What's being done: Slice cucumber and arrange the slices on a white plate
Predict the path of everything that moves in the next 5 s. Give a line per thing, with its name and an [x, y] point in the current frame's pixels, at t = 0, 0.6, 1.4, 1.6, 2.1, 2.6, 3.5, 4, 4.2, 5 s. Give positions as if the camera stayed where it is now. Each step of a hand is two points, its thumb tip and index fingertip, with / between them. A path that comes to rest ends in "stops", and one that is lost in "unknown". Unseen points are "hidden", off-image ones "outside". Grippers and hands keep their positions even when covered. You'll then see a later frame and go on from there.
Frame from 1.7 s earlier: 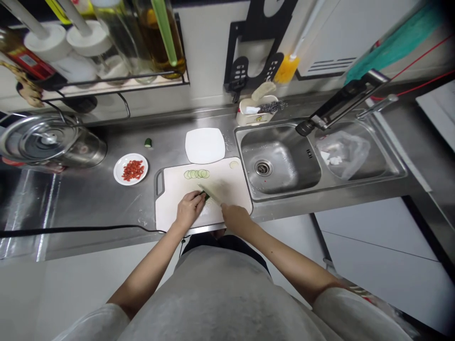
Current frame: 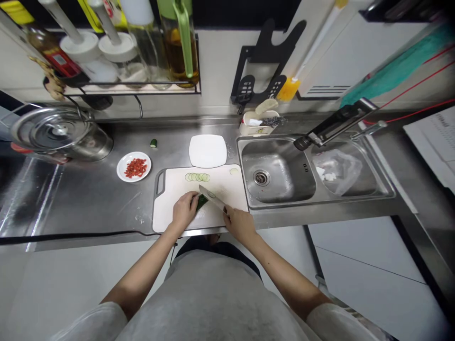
kitchen knife with black handle: [218, 203] [229, 210] [235, 209] [234, 208] [237, 202] [223, 202] [216, 207] [216, 208] [215, 207] [214, 202]
left hand: [197, 197]/[199, 195] [214, 197]/[215, 195] [206, 176]/[210, 175] [206, 175]/[208, 174] [198, 179]/[200, 178] [200, 202]/[203, 198] stops
right hand: [225, 214]/[227, 210] [231, 219]/[231, 206] [242, 216]/[242, 208] [241, 217]/[241, 208] [243, 212]/[243, 209] [230, 211]/[230, 210] [224, 215]/[223, 216] stops

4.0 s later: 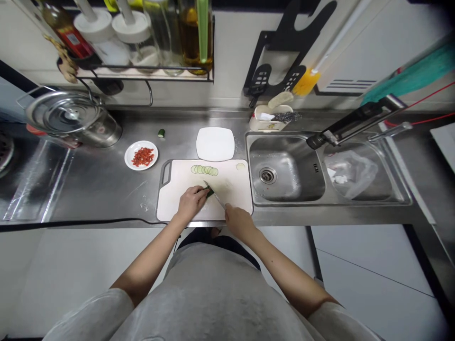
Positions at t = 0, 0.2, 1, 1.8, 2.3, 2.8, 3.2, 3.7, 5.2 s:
kitchen knife with black handle: [220, 202] [219, 200] [219, 196] [218, 197] [226, 199] [231, 203] [236, 204] [241, 202] [239, 193]
cucumber: [204, 194] [204, 194] [204, 194] [204, 194] [202, 196] [203, 197] [203, 197] [204, 197] [169, 166]
cucumber slice: hidden hidden hidden hidden hidden hidden [220, 182] [217, 171] [215, 171]
left hand: [205, 194]/[209, 191] [205, 194]/[209, 191] [206, 194]/[210, 190] [206, 193]/[210, 190] [200, 190]/[203, 187] [216, 189]/[216, 185] [217, 180]/[219, 180] [216, 169]/[218, 170] [172, 173]/[166, 161]
right hand: [228, 211]/[227, 211] [228, 211]/[226, 211] [227, 210]/[225, 209] [226, 209]/[225, 209] [233, 211]/[234, 199] [237, 214]/[237, 199] [243, 215]/[243, 200] [248, 213]/[249, 200] [243, 205]/[248, 197]

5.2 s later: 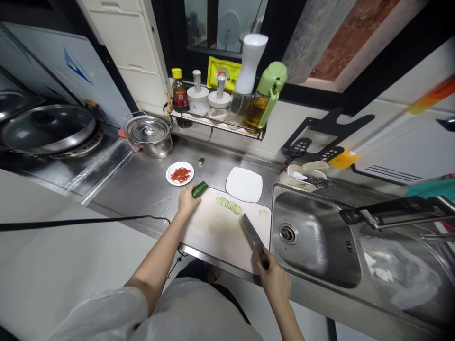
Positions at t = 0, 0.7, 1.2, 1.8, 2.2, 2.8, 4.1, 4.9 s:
kitchen knife with black handle: [256, 242] [255, 240] [253, 241] [261, 245] [264, 251] [264, 248] [224, 240] [222, 240]
cucumber slice: [237, 210] [237, 210] [237, 210] [237, 210] [238, 210] [239, 211] [207, 223] [207, 222]
left hand: [198, 198]/[197, 186] [198, 195]/[195, 183] [197, 195]/[192, 183] [233, 227]/[234, 225] [240, 210]/[241, 206] [238, 209]/[240, 212] [205, 220]/[205, 219] [203, 221]/[206, 218]
right hand: [258, 257]/[264, 250] [257, 254]/[263, 248] [256, 254]/[261, 249] [261, 258]/[263, 254] [264, 262]/[264, 259] [265, 262]/[265, 258] [232, 252]/[232, 254] [229, 250]/[230, 252]

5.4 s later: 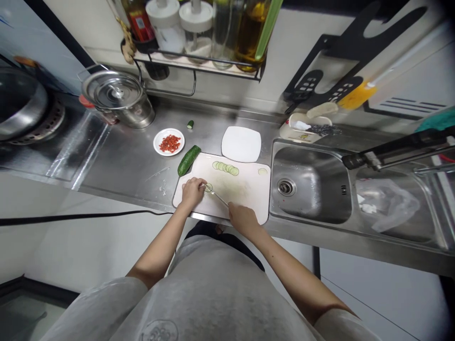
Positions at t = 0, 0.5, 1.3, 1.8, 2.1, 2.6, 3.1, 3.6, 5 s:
kitchen knife with black handle: [223, 201] [224, 204] [234, 216] [245, 209] [260, 207] [261, 206] [256, 206] [234, 204] [225, 204]
cucumber slice: [208, 188] [208, 187] [205, 190] [199, 190] stops
cucumber slice: [235, 171] [235, 171] [235, 171] [235, 171] [235, 171] [238, 172] [223, 182] [212, 189] [211, 189]
left hand: [203, 187]/[206, 184] [203, 187]/[206, 184] [199, 192]/[200, 188] [198, 188]/[200, 185] [233, 176]/[233, 169] [235, 172]/[238, 170] [218, 181]/[221, 178] [205, 187]/[209, 185] [205, 186]/[207, 183]
right hand: [231, 214]/[231, 210] [237, 216]/[232, 213] [245, 227]/[241, 228] [254, 220]/[252, 223] [266, 217]/[263, 219] [267, 216]/[264, 219] [261, 215]/[259, 217] [243, 216]/[242, 216] [233, 213]/[232, 213]

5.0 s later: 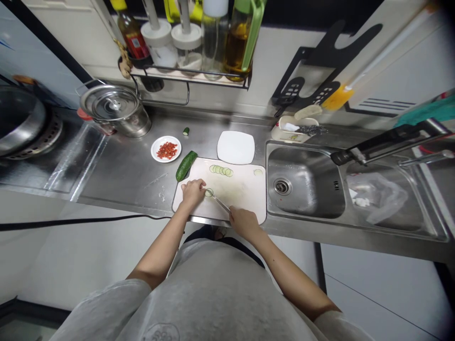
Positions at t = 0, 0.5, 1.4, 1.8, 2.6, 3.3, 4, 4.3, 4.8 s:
kitchen knife with black handle: [223, 206] [223, 207] [233, 215] [233, 215] [242, 212] [256, 212] [255, 213] [253, 211] [248, 210]
cucumber slice: [209, 192] [209, 192] [211, 194] [201, 199] [197, 196] [194, 194] [194, 194] [194, 194] hidden
cucumber slice: [229, 172] [229, 172] [229, 172] [229, 172] [229, 172] [230, 174] [231, 176] [229, 180] [215, 194]
left hand: [203, 190]/[205, 186] [203, 189]/[205, 186] [205, 191]/[208, 191] [198, 200]/[201, 198] [207, 186]/[207, 185] [230, 172]/[231, 168] [227, 172]/[231, 172] [225, 180]/[229, 177] [210, 191]/[216, 189]
right hand: [232, 214]/[231, 214] [234, 216]/[230, 213] [245, 227]/[241, 224] [243, 226]/[238, 221] [248, 222]/[246, 220] [261, 222]/[260, 219] [261, 223]/[259, 220] [260, 223]/[258, 221] [254, 221]/[252, 218]

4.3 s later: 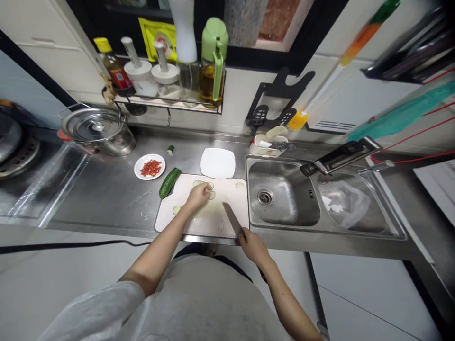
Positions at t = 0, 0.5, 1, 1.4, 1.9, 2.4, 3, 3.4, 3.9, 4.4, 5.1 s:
kitchen knife with black handle: [235, 224] [230, 222] [225, 224] [210, 221] [209, 220] [208, 219] [209, 223] [212, 226] [217, 228] [223, 222] [220, 221]
cucumber slice: [211, 194] [198, 208] [196, 207] [195, 207] [195, 207] [196, 207] [196, 207] [197, 207] [197, 207] [199, 207] [178, 208]
left hand: [207, 194]/[211, 190] [192, 206]/[199, 203] [191, 204]/[195, 204] [190, 207]/[192, 203] [191, 207]/[195, 204] [192, 207]/[195, 203] [191, 207]/[194, 203] [192, 206]/[192, 204] [192, 207]/[194, 203] [194, 207]/[196, 206] [175, 208]/[176, 206]
right hand: [241, 235]/[240, 233] [236, 233]/[235, 230] [231, 234]/[231, 234] [219, 231]/[219, 230] [218, 230]/[217, 229] [219, 229]/[217, 227] [222, 234]/[218, 231] [229, 241]/[223, 238] [227, 239]/[224, 238] [230, 231]/[229, 232] [228, 230]/[227, 232]

